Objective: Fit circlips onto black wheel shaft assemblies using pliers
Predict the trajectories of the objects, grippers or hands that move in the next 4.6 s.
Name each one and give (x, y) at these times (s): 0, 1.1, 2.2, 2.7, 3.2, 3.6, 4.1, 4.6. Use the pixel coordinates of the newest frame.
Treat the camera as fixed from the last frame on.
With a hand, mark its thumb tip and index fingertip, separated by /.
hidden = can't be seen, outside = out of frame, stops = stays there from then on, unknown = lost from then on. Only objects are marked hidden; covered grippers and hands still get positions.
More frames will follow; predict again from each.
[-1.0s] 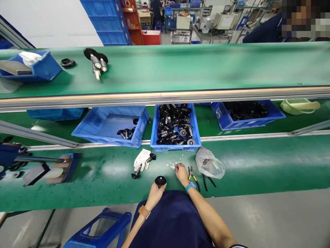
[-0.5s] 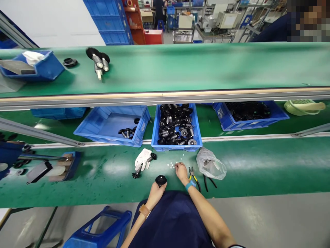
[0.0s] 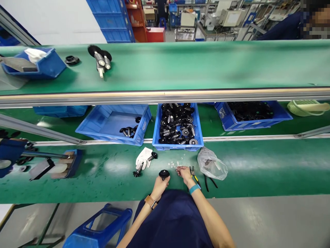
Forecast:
black wheel shaft assembly: (164, 174) (164, 178) (155, 169) (154, 167) (156, 167) (156, 167) (156, 168) (153, 168)
black-handled pliers: (209, 180) (209, 180) (184, 178) (176, 177) (178, 177) (179, 176) (178, 177) (181, 176)
small metal circlip: (176, 169) (171, 178) (165, 171) (165, 170) (167, 169) (167, 169) (167, 170) (171, 169)
left hand: (173, 175)/(168, 179) (173, 179)/(168, 184) (167, 168)/(164, 175) (166, 165)/(163, 172) (169, 165)/(166, 173) (169, 165)/(166, 174) (169, 165)/(166, 174) (165, 167)/(161, 174)
right hand: (174, 165)/(175, 165) (171, 178)/(170, 179) (182, 183)/(182, 179) (177, 181)/(176, 174) (178, 181)/(177, 173) (179, 181)/(178, 173) (180, 180)/(179, 169) (185, 179)/(183, 170)

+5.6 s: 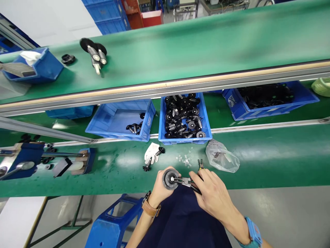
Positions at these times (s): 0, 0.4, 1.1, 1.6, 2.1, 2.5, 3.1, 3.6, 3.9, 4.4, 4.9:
black wheel shaft assembly: (171, 179) (170, 180) (170, 181) (170, 181) (170, 181) (170, 181) (170, 180) (169, 178) (169, 178) (167, 175) (167, 174)
black-handled pliers: (189, 183) (189, 185) (194, 184) (193, 187) (192, 192) (193, 195) (192, 195) (189, 189) (188, 188) (185, 184) (182, 184)
small metal circlip: (173, 179) (172, 179) (172, 180) (172, 180) (172, 180) (173, 180) (172, 179) (171, 178) (171, 177) (169, 175) (167, 174)
left hand: (176, 182)/(179, 178) (176, 182)/(179, 179) (177, 181)/(178, 180) (178, 181)/(179, 180) (179, 177)/(177, 180) (178, 179)/(177, 180) (175, 180)/(177, 178) (174, 175)/(175, 175) (175, 174)/(176, 173) (173, 170)/(173, 168) (171, 164)/(171, 163)
right hand: (197, 184)/(190, 175) (198, 186)/(189, 176) (199, 187)/(190, 177) (197, 188)/(190, 178) (198, 188)/(191, 178) (201, 186)/(191, 177) (199, 181)/(189, 170) (195, 182)/(188, 170) (195, 179)/(187, 168) (190, 186)/(186, 175) (181, 190)/(182, 180)

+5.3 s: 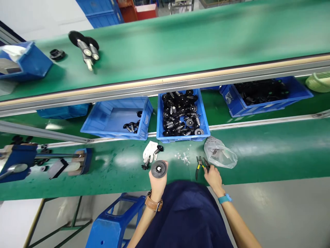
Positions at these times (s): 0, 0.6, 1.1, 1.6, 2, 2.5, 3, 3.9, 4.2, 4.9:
black wheel shaft assembly: (159, 169) (163, 177) (164, 169) (167, 174) (168, 176) (168, 178) (169, 178) (168, 178) stops
yellow-and-black pliers: (200, 165) (200, 165) (201, 165) (197, 168) (200, 187) (188, 188) hidden (192, 184) (191, 186) (190, 189)
small metal circlip: (159, 169) (163, 178) (164, 168) (168, 174) (170, 176) (170, 178) (171, 178) (170, 178) stops
left hand: (167, 163)/(165, 163) (173, 169)/(173, 170) (173, 168)/(171, 164) (172, 173)/(173, 170) (172, 176)/(175, 175) (173, 177)/(175, 178) (173, 178)/(176, 178) (172, 177)/(175, 177) (170, 177)/(173, 177) (170, 176)/(173, 173)
right hand: (206, 167)/(208, 169) (208, 170)/(211, 171) (197, 169)/(203, 165) (195, 167)/(195, 166) (195, 187)/(192, 176) (193, 185)/(190, 177) (198, 184)/(191, 175) (201, 187)/(192, 179) (201, 188)/(191, 180) (198, 192)/(190, 186)

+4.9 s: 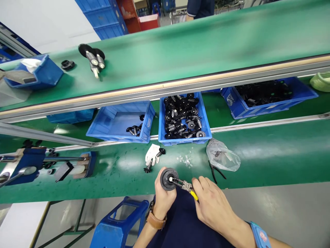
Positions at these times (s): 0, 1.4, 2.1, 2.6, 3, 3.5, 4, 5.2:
black wheel shaft assembly: (169, 179) (168, 174) (160, 167) hidden hidden hidden hidden hidden
black wheel shaft assembly: hidden hidden hidden hidden hidden hidden (176, 128) (166, 171)
yellow-and-black pliers: (190, 189) (193, 178) (199, 165) (199, 166) (199, 167) (201, 170) stops
small metal circlip: (171, 179) (168, 172) hidden hidden hidden hidden hidden hidden
left hand: (172, 179)/(175, 176) (177, 174)/(174, 171) (167, 166)/(168, 167) unknown
right hand: (201, 195)/(193, 189) (193, 182)/(191, 176) (198, 168)/(200, 166) unknown

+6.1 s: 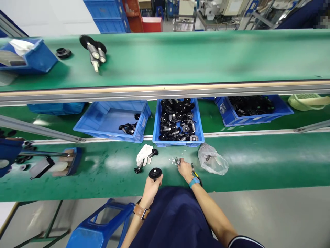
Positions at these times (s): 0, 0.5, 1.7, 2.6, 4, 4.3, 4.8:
black-handled pliers: (178, 163) (181, 162) hidden (185, 176) (179, 181) stops

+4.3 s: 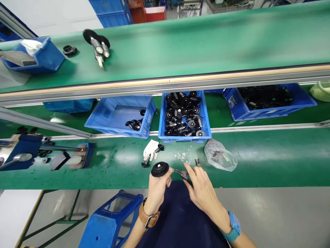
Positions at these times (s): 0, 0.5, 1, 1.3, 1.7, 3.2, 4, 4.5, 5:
black wheel shaft assembly: (160, 169) (161, 169) (168, 177) (170, 179) (172, 173) (168, 172) (167, 172) stops
black-handled pliers: (186, 176) (186, 176) (189, 183) (189, 183) (190, 179) (184, 182) (184, 181) (183, 180) (180, 181)
small metal circlip: (173, 170) (173, 171) (173, 178) (171, 179) (173, 173) (170, 173) (169, 173) (169, 171) (167, 170)
left hand: (173, 168)/(168, 176) (175, 168)/(168, 176) (175, 178)/(176, 176) (177, 182)/(175, 176) (177, 176)/(176, 173) (170, 172)/(173, 170) (170, 172)/(172, 169) (170, 172)/(172, 168) (166, 171)/(169, 166)
right hand: (186, 179)/(183, 164) (190, 177)/(185, 162) (193, 183)/(187, 170) (194, 184)/(187, 170) (194, 181)/(188, 168) (194, 187)/(186, 172) (193, 188)/(186, 173) (193, 185)/(185, 171) (187, 185)/(183, 172)

